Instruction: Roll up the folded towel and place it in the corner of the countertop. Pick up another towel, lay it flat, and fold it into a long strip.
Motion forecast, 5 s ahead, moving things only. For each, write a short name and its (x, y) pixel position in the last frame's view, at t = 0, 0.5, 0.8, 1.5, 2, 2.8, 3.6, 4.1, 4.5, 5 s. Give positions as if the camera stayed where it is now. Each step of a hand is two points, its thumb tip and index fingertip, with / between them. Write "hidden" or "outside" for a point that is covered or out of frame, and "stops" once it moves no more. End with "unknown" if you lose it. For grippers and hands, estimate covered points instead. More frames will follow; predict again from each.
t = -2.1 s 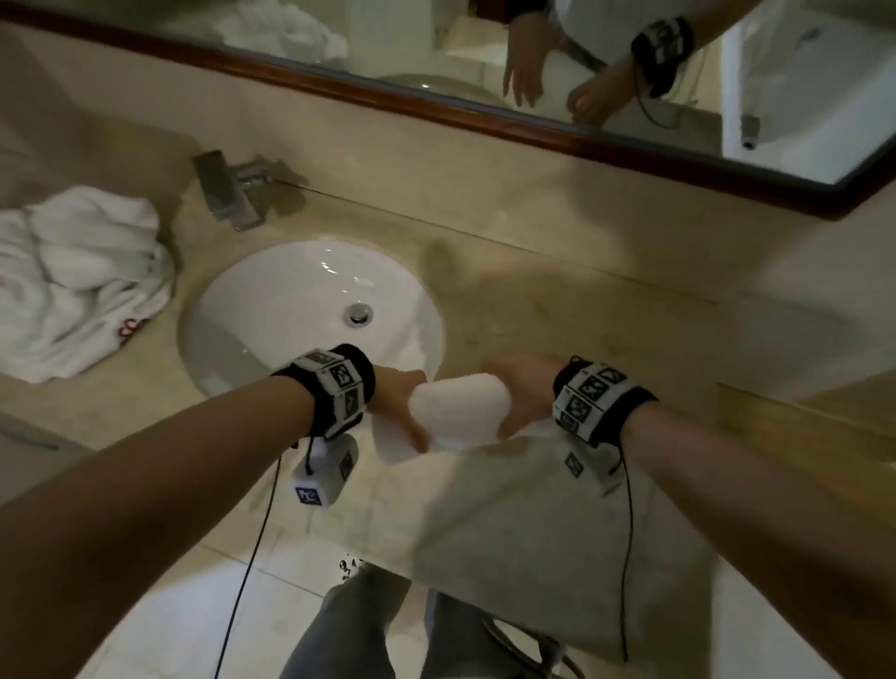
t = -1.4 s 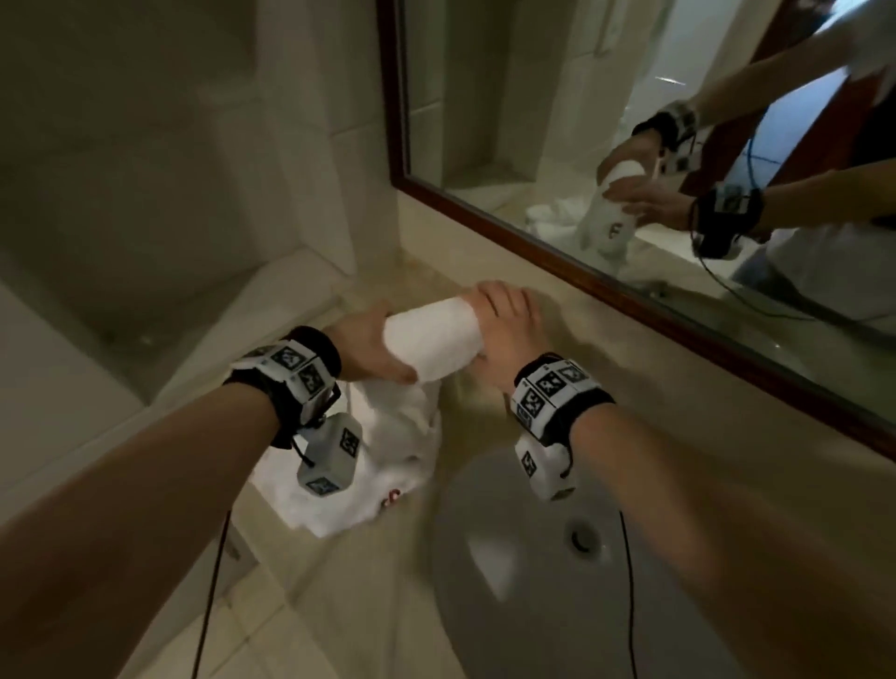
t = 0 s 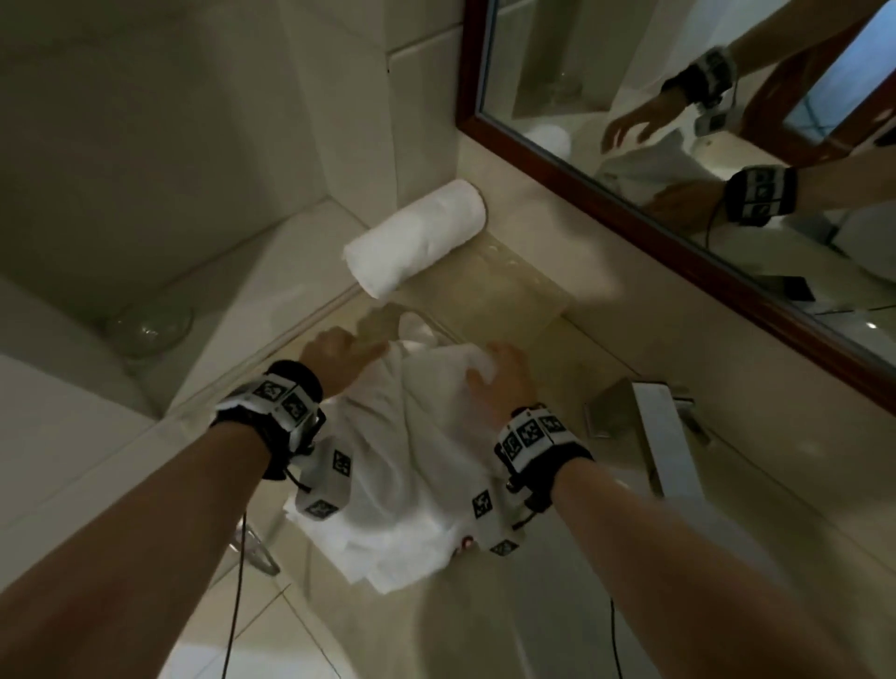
white towel with red logo: (403, 445) (410, 443) (400, 476) (679, 565) outside outside outside outside outside outside
left hand: (388, 340)/(361, 360) (364, 381)/(357, 377) (433, 366)/(430, 365) (590, 606)/(530, 514) outside outside outside outside outside outside
right hand: (461, 370)/(480, 357) (425, 453)/(459, 420) (385, 427)/(402, 407) outside unknown

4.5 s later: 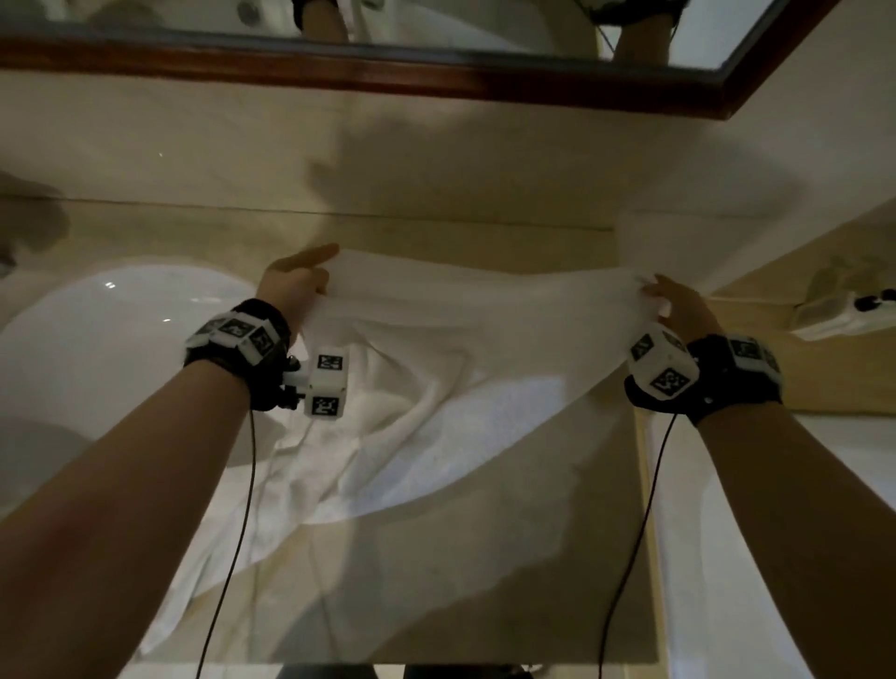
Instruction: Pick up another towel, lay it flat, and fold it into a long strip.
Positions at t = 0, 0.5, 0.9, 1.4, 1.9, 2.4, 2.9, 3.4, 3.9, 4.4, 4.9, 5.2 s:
white towel with red logo: (434, 392) (430, 394) (428, 361) (425, 348) (424, 332) (432, 345) (429, 349) (431, 352) (453, 399) (460, 404) (458, 415) (452, 411)
left hand: (322, 280)/(338, 248) (330, 272)/(338, 262) (306, 254)/(312, 222) (296, 339)/(288, 331) (334, 414)/(315, 439) (296, 443)/(289, 449) (303, 477)/(320, 465) (285, 437)/(307, 445) (267, 514)/(278, 495) (258, 620)/(254, 586) (248, 646)/(239, 646) (282, 635)/(261, 623)

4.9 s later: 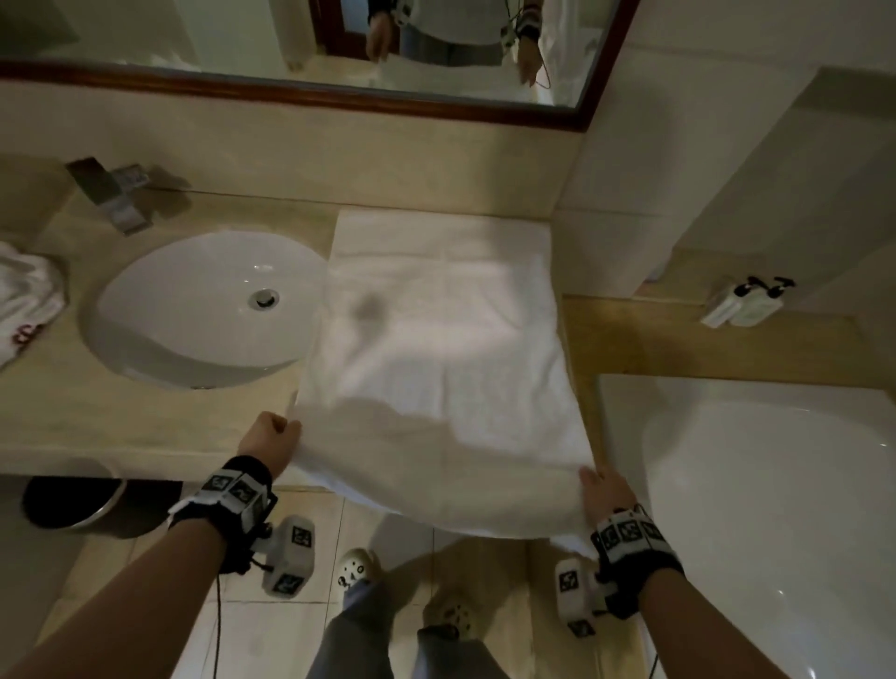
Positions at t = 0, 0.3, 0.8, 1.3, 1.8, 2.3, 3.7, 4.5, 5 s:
white towel with red logo: (444, 371) (439, 369) (435, 387) (435, 387) (434, 372) (428, 373) (411, 375) (405, 367) (379, 340)
left hand: (297, 423)/(287, 435) (318, 425)/(301, 428) (362, 279)/(356, 268) (373, 238)/(364, 224) (345, 220)/(334, 225) (356, 208)/(344, 200) (497, 234)/(515, 228) (448, 209)/(439, 208) (362, 209)/(364, 203)
right hand: (583, 468)/(589, 477) (583, 468)/(588, 467) (513, 310)/(518, 302) (485, 261)/(499, 246) (529, 240)/(546, 245) (531, 243)/(542, 246) (536, 386)/(537, 392) (446, 399)/(455, 407) (309, 354)/(309, 358)

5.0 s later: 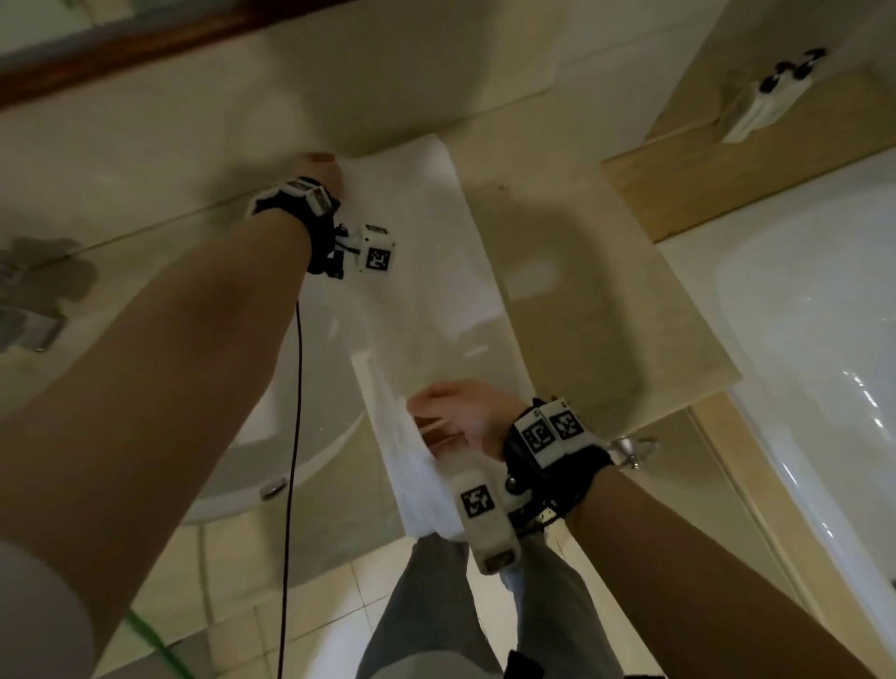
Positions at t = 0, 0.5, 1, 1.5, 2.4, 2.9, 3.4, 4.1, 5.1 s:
white towel with red logo: (427, 329) (425, 336) (469, 307) (474, 299) (492, 313) (490, 322) (484, 320) (467, 283) (470, 283)
left hand: (335, 177)/(327, 166) (342, 193)/(321, 191) (377, 195)/(372, 173) (543, 376)/(542, 378) (496, 485)/(512, 490) (547, 353)/(531, 356) (407, 194)/(408, 209) (353, 168)/(352, 180) (356, 166)/(357, 189)
right hand: (406, 412)/(406, 415) (495, 342)/(520, 339) (559, 319)/(578, 317) (604, 403)/(612, 409) (519, 521)/(526, 513) (606, 404)/(597, 431) (511, 220)/(509, 220) (452, 158)/(449, 144) (467, 146)/(467, 138)

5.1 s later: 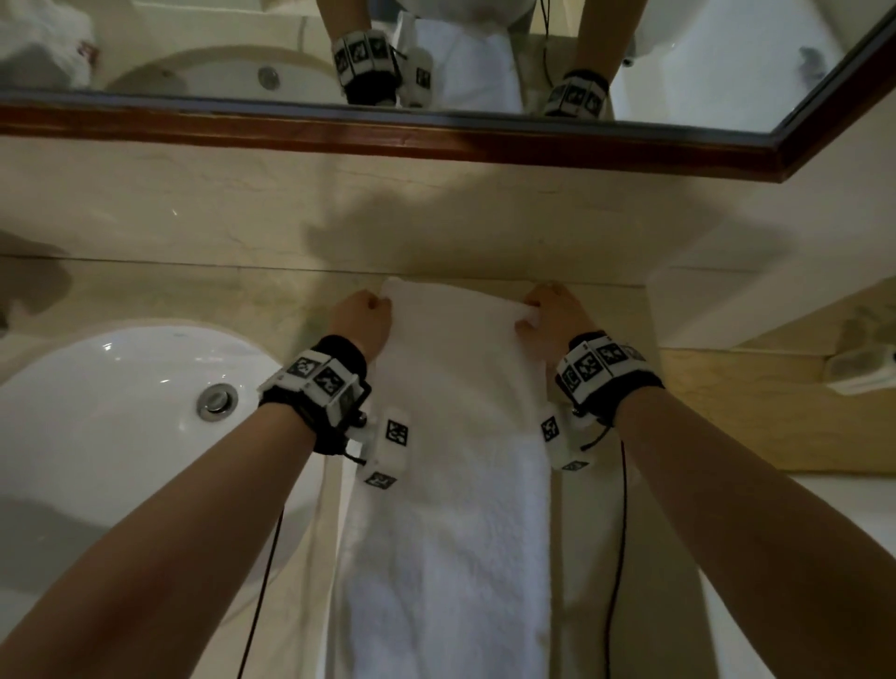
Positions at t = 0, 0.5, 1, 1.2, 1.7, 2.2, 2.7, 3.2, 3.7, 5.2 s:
white towel with red logo: (451, 483) (445, 498) (439, 501) (440, 505) (439, 500) (440, 499) (440, 502) (440, 515) (440, 526) (447, 553)
left hand: (382, 296)/(376, 314) (387, 333)/(370, 341) (349, 370)/(324, 356) (372, 334)/(368, 288) (386, 319)/(382, 298) (377, 346)/(391, 296) (375, 339)/(379, 320) (344, 394)/(368, 361) (379, 372)/(377, 348) (398, 396)/(397, 369)
right hand: (519, 317)/(526, 302) (519, 304)/(524, 299) (511, 304)/(515, 302) (518, 309)/(515, 304) (521, 341)/(513, 339) (520, 349)/(518, 352) (510, 333)/(507, 320) (525, 398)/(511, 372) (502, 367)/(502, 351) (513, 397)/(507, 372)

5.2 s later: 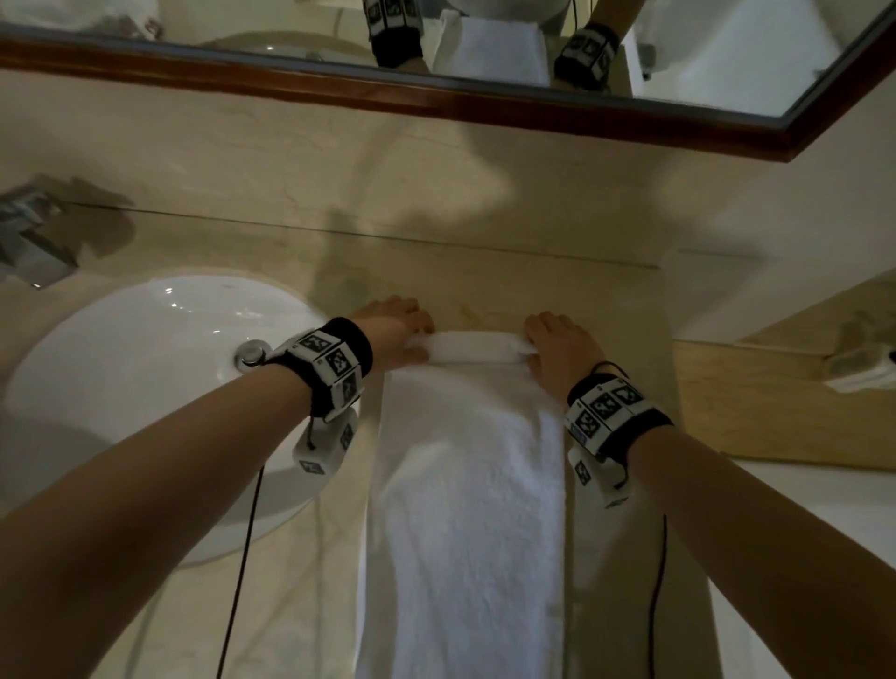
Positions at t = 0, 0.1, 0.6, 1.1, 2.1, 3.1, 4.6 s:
white towel with red logo: (468, 490) (466, 485) (462, 466) (457, 481) (452, 506) (445, 528) (443, 512)
left hand: (430, 346)/(429, 324) (428, 349)/(428, 325) (425, 340)/(434, 322) (427, 358)/(433, 341) (429, 367)/(432, 337) (425, 403)/(427, 372) (412, 417)/(414, 377)
right hand: (534, 355)/(529, 333) (532, 351)/(526, 329) (534, 345)/(528, 322) (529, 346)/(527, 329) (514, 378)/(513, 354) (501, 422)/(507, 389) (502, 416)/(507, 384)

